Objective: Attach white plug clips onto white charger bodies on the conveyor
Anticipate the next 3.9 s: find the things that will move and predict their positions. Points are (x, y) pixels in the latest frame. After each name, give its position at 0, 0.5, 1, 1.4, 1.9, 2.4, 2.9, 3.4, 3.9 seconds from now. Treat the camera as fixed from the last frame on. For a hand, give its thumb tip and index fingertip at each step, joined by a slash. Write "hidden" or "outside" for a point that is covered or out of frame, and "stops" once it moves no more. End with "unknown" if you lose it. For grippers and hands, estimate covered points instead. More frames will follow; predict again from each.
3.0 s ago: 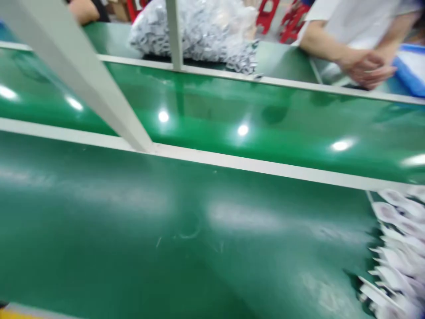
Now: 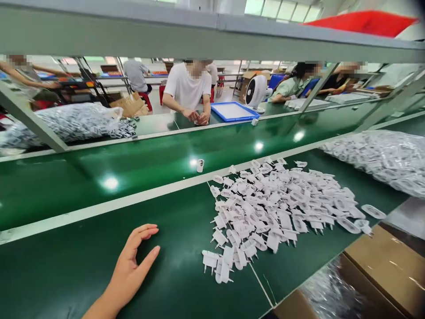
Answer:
white charger body: (201, 166) (201, 166) (183, 171) (165, 246) (139, 277) (140, 273) (139, 273) (133, 281) (135, 279)
white plug clip: hidden hidden hidden (222, 181) (206, 187) (146, 266) (141, 269) (144, 268) (146, 266)
left hand: (157, 245)/(157, 230) (165, 231)/(161, 224) (190, 172)/(183, 171) (174, 246)/(171, 236) (153, 278)/(150, 257) (152, 276)/(149, 261) (152, 276)/(149, 263) stops

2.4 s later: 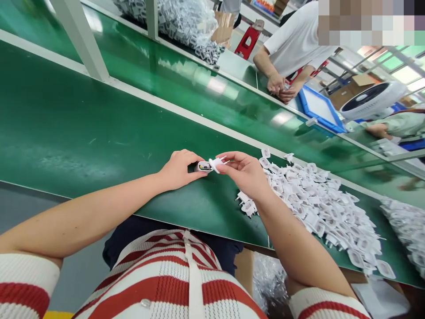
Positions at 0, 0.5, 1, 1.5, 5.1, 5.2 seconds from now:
white plug clip: (216, 164) (206, 164) (205, 166) (205, 166) hidden hidden
left hand: (206, 174)/(205, 165) (206, 174)/(203, 166) (207, 174)/(204, 167) (206, 174)/(203, 167) (209, 132)/(206, 127) (210, 138)/(208, 133)
right hand: (215, 165)/(216, 159) (212, 164)/(207, 162) (210, 164)/(205, 163) (210, 163)/(203, 164) (236, 208)/(256, 193) (235, 207)/(252, 193)

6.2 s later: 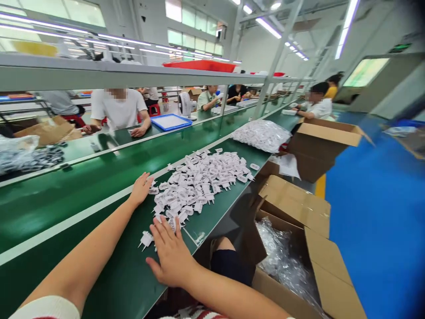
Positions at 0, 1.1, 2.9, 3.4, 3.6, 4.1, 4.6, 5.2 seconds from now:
left hand: (153, 178)/(153, 175) (152, 186)/(152, 184) (151, 222)/(146, 218) unknown
right hand: (147, 261)/(150, 227) (242, 274)/(252, 268) unknown

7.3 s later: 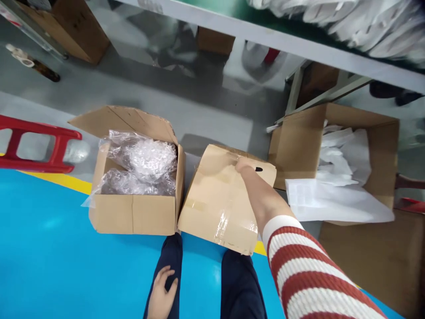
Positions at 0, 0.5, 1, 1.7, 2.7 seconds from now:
left hand: (175, 277)/(175, 273) (177, 283)/(175, 281) (222, 227)/(227, 220) unknown

